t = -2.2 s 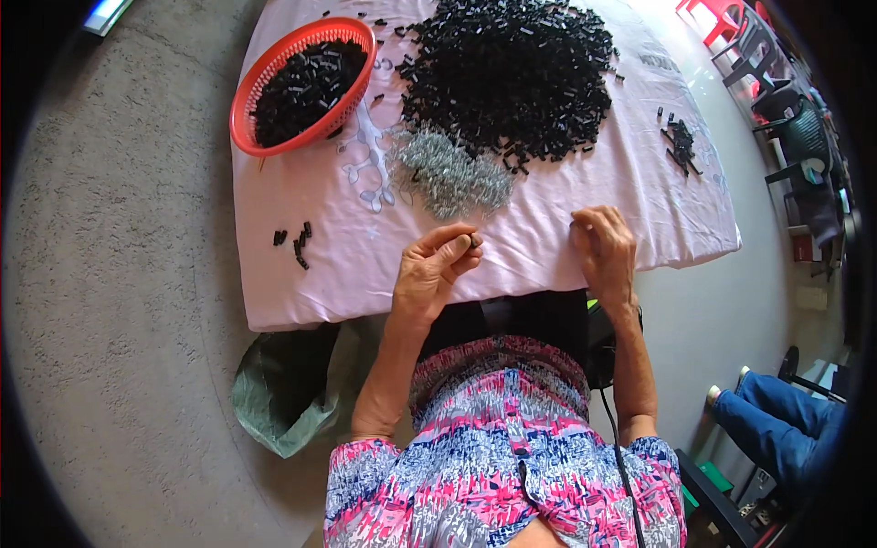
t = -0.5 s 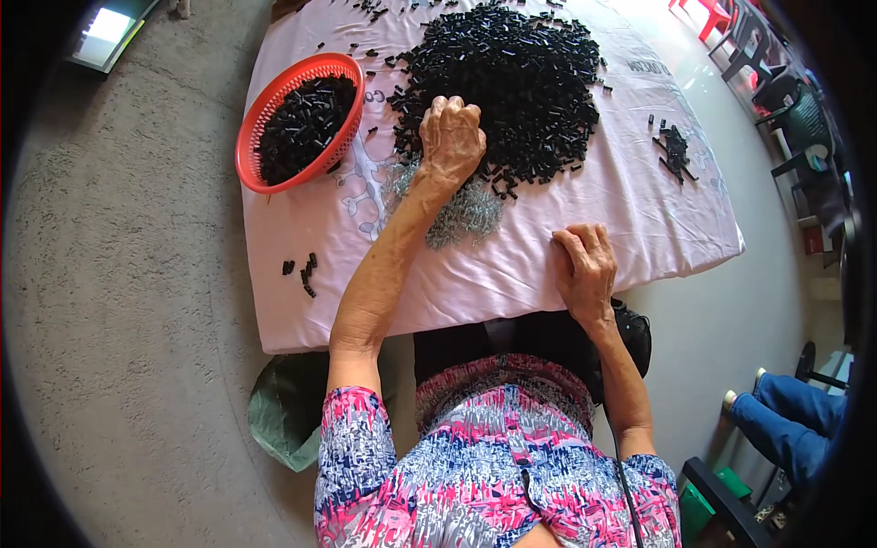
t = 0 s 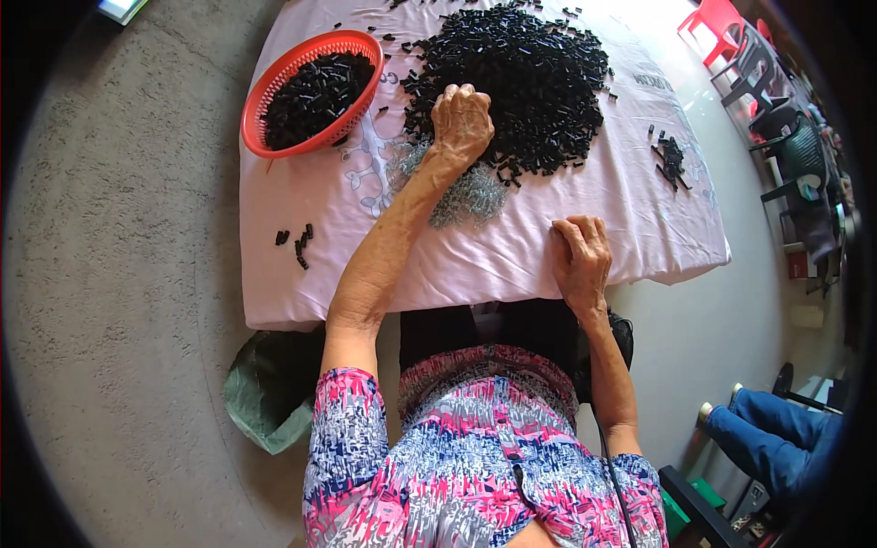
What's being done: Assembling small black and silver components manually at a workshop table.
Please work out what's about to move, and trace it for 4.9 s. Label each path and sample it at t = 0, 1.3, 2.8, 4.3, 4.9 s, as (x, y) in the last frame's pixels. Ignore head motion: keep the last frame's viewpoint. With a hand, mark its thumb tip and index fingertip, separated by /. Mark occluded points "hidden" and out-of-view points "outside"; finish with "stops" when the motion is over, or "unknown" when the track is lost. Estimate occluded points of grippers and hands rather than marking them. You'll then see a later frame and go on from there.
small black plastic piece: hidden (454, 277) (495, 289) (469, 275) (519, 294)
left hand: (486, 113)/(485, 107) (454, 285)/(445, 258) (487, 300)/(484, 280) (462, 284)/(464, 267) (506, 297)/(513, 283)
right hand: (562, 234)/(562, 226) (487, 233)/(486, 226) (511, 294)/(508, 285) (544, 189)/(537, 176) (551, 308)/(551, 290)

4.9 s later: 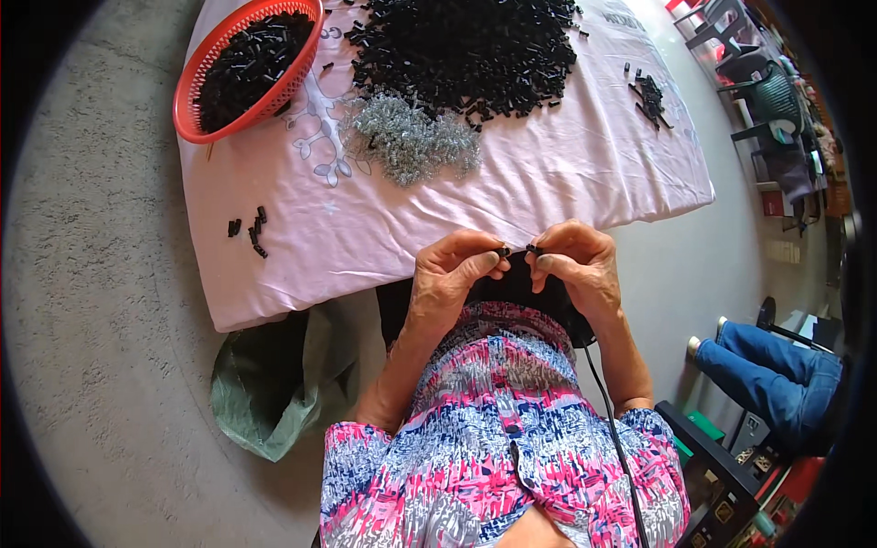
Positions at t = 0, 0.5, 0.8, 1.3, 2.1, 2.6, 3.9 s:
small black plastic piece: (503, 252) (495, 266) (494, 267) (499, 272) (495, 283) (491, 297) (503, 316)
small black plastic piece: (534, 251) (513, 270) (512, 271) (508, 278) (503, 289) (498, 302) (508, 315)
left hand: (490, 258)/(495, 241) (486, 271)/(481, 254) (487, 276)/(481, 258) (495, 282)/(490, 261) (493, 294)/(480, 259) (491, 308)/(480, 270) (494, 321)/(497, 272)
right hand: (540, 263)/(538, 244) (522, 283)/(518, 265) (521, 283)/(517, 266) (521, 291)/(519, 275) (513, 304)/(511, 287) (509, 311)/(508, 297) (506, 334)/(497, 299)

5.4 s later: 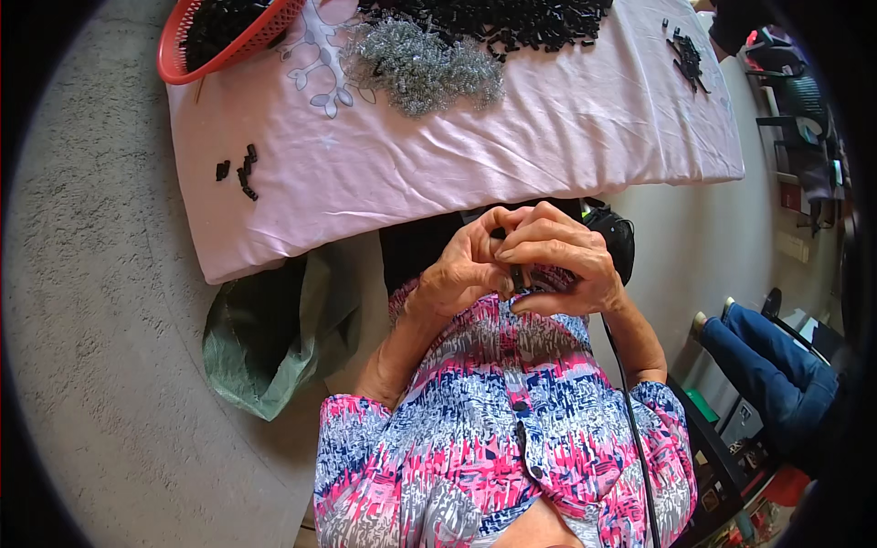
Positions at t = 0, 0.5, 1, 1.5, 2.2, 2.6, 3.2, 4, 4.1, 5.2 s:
small black plastic piece: (517, 277) (247, 170) (244, 158) stops
small black plastic piece: (525, 277) (249, 169) (246, 161) hidden hidden hidden hidden hidden hidden hidden
small black plastic piece: hidden hidden hidden hidden hidden hidden (516, 12) (440, 199) (443, 196) (459, 195)
left hand: (504, 282)/(522, 215) (255, 179)/(245, 171) (263, 136)/(253, 135) (507, 71)/(495, 49) (541, 21)/(550, 7) outside (513, 11)/(515, 10) (429, 212)/(431, 188) (433, 209)/(435, 185) (458, 205)/(454, 182)
right hand: (513, 310)/(510, 258) (601, 140)/(602, 123) (595, 140)/(596, 125) (591, 139)/(592, 125) (583, 139)/(587, 128) (583, 140)/(587, 131) (583, 141)/(586, 129) (516, 70)/(499, 57) (519, 71)/(505, 58) (488, 123)/(486, 114)

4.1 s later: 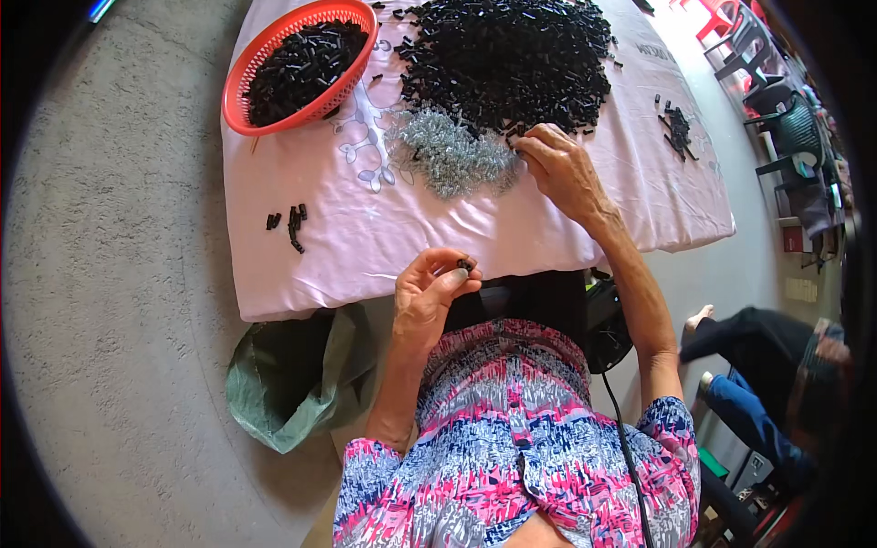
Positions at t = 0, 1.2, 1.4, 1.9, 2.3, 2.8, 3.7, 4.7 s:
small black plastic piece: (465, 264) (478, 264) (479, 265) (489, 245) (512, 232) (512, 242) (502, 238) (489, 247)
small silver spring: hidden (496, 199) (499, 199) (521, 211) (522, 225) (516, 243) (510, 237) (509, 248)
left hand: (456, 274)/(458, 255) (476, 273)/(474, 253) (477, 273)/(474, 254) (492, 249)/(492, 233) (507, 233)/(515, 217) (508, 240)/(513, 230) (501, 236)/(501, 230) (502, 246)/(501, 239)
right hand: (530, 157)/(520, 146) (504, 204)/(502, 195) (510, 203)/(507, 192) (529, 212)/(523, 211) (529, 229)/(524, 223) (521, 246)/(520, 224) (518, 246)/(519, 228) (515, 254)/(512, 237)

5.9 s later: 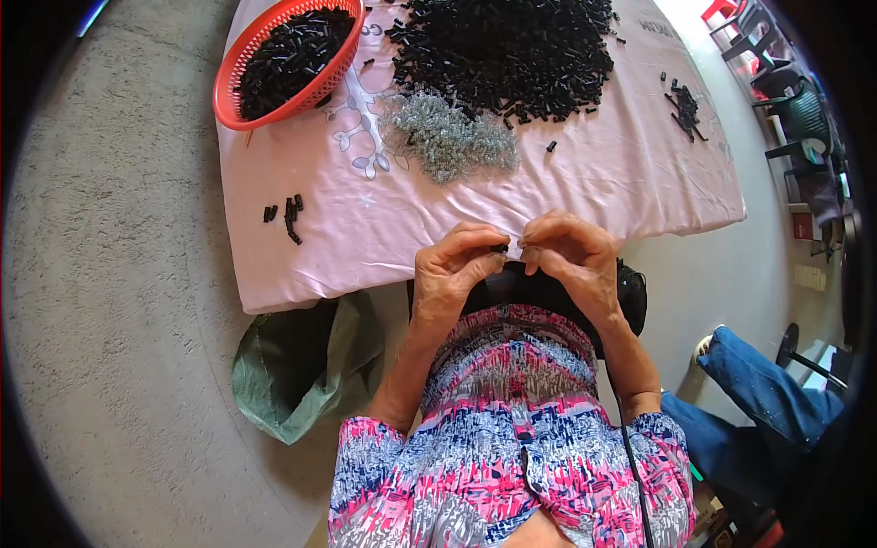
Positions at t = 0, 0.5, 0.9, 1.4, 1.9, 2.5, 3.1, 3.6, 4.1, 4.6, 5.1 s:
small black plastic piece: (500, 248) (513, 251) (502, 252) (503, 242) (521, 249) (527, 261) (530, 267) (533, 273) (542, 281) (540, 287) (538, 298)
small black plastic piece: (551, 147) (551, 147) (551, 147) (555, 142) (553, 259) (550, 268) (543, 276) (545, 279) (550, 286) (545, 290) (541, 301)
left hand: (498, 258)/(499, 237) (504, 257)/(505, 242) (486, 255)/(493, 240) (489, 247)/(499, 230) (503, 252)/(513, 236) (517, 269)/(524, 250) (522, 276)/(527, 258) (523, 280)/(529, 261) (532, 286)/(537, 269) (531, 291)/(535, 277) (529, 299)/(544, 273)
right hand: (531, 254)/(526, 242) (533, 257)/(529, 247) (526, 252)/(518, 233) (560, 148)/(557, 138) (562, 265)/(555, 249) (558, 280)/(556, 263) (552, 286)/(550, 274) (552, 290)/(551, 280) (551, 295)/(561, 286) (546, 299)/(554, 292) (536, 316)/(550, 292)

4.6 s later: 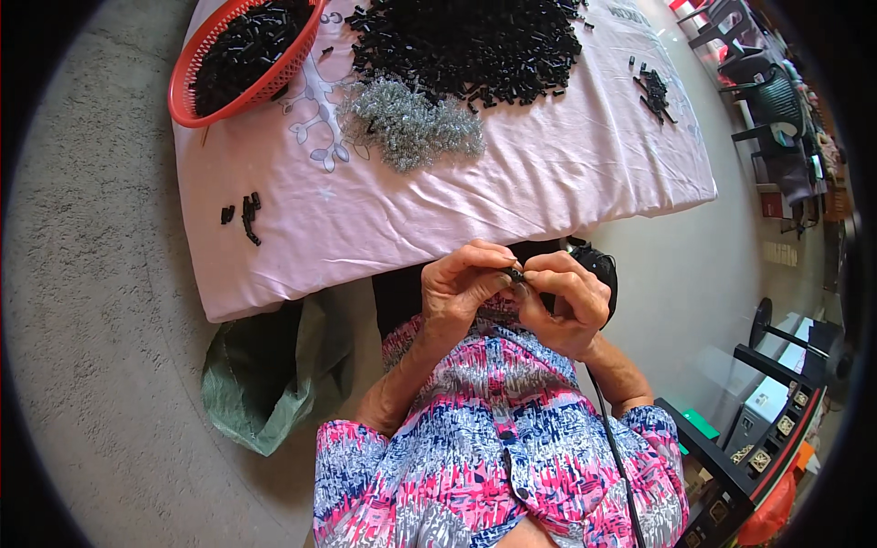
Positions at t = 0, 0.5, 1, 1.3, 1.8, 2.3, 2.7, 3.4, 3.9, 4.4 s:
small black plastic piece: (514, 274) (513, 285) (513, 295) (512, 298) (515, 303) (492, 293) (237, 221) (242, 214) stops
small black plastic piece: (519, 277) (515, 288) (516, 296) (515, 299) (517, 304) (494, 294) (238, 221) (242, 214) stops
left hand: (503, 279)/(508, 263) (503, 287)/(516, 259) (501, 289)/(509, 247) (499, 292)/(511, 252) (503, 299)/(517, 256) (480, 289)/(501, 245) (242, 231)/(235, 223) (356, 172)/(355, 165) (439, 80)/(441, 76) (452, 28)/(451, 27)
right hand: (520, 286)/(528, 278) (510, 304)/(524, 278) (504, 308)/(512, 275) (505, 308)/(512, 279) (506, 311)/(515, 289) (503, 317)/(514, 248) (571, 180)/(569, 172) (555, 186)/(559, 180) (547, 187)/(552, 180) (545, 189)/(551, 184)

